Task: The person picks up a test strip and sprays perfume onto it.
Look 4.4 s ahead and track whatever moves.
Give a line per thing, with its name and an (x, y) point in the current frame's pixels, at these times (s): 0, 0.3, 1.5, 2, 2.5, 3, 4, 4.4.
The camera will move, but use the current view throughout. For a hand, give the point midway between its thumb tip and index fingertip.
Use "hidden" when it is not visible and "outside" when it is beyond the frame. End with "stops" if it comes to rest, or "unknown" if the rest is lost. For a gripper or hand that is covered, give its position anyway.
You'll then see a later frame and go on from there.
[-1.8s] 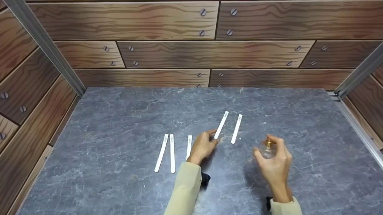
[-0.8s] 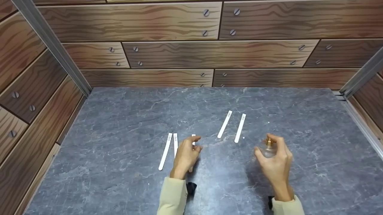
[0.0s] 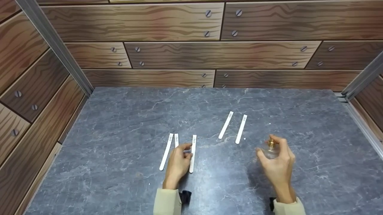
white paper test strip: (193, 154) (193, 154) (193, 154) (193, 154) (192, 153) (193, 150) (216, 153) (222, 153)
left hand: (197, 151) (192, 154) (197, 158) (198, 159) (197, 160) (198, 160) (220, 164) (226, 166)

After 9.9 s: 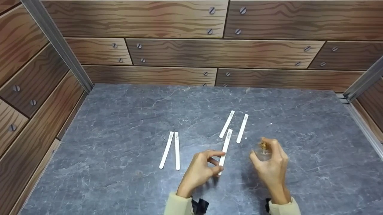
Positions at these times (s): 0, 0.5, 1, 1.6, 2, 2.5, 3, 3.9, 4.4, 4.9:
white paper test strip: (224, 151) (221, 144) (220, 143) (218, 136) (217, 136) (217, 134) (217, 132) (216, 120) stops
left hand: (229, 163) (227, 157) (225, 154) (224, 148) (223, 146) (223, 145) (219, 144) (214, 133) (207, 137) (197, 140)

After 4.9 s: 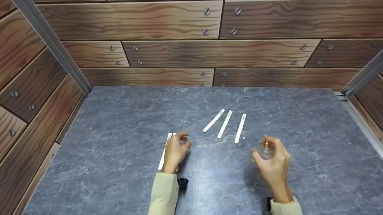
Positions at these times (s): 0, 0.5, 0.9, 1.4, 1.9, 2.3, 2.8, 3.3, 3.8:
white paper test strip: (174, 134) (174, 134) (174, 134) (174, 134) (176, 153) (176, 152) (176, 149) (176, 150) (179, 147)
left hand: (196, 141) (189, 144) (186, 147) (182, 151) (182, 155) (183, 155) (182, 156) (182, 158) (186, 161)

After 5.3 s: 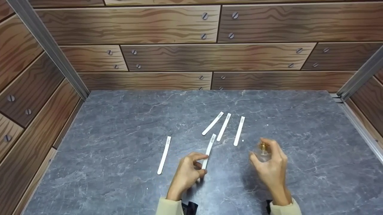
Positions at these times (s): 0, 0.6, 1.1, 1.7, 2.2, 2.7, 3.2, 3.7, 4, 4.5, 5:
glass perfume bottle with gold sprayer: (263, 153) (261, 153) (256, 155) (256, 155) (256, 155) (256, 154) (254, 156) (255, 156) (255, 155) (257, 154) (263, 153)
white paper test strip: (207, 155) (216, 156) (221, 157) (225, 158) (223, 157) (222, 156) (222, 156) (223, 156) (222, 156) (222, 155) (216, 149)
left hand: (212, 165) (221, 168) (225, 169) (228, 170) (227, 170) (226, 169) (226, 169) (226, 169) (226, 168) (226, 168) (221, 161)
right hand: (259, 148) (258, 148) (252, 150) (253, 151) (253, 150) (252, 150) (250, 152) (251, 152) (251, 152) (253, 150) (259, 148)

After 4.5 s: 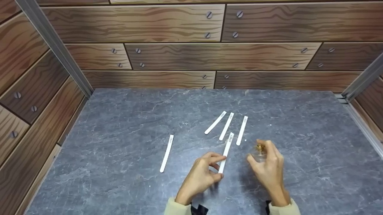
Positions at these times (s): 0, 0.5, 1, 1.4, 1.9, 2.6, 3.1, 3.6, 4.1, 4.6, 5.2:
white paper test strip: (225, 155) (219, 149) (214, 144) (212, 140) (209, 137) (206, 133) (204, 129) (208, 125) (208, 120) stops
left hand: (228, 167) (223, 160) (220, 156) (217, 152) (214, 148) (212, 142) (209, 139) (208, 134) (205, 129) (200, 132) (195, 140)

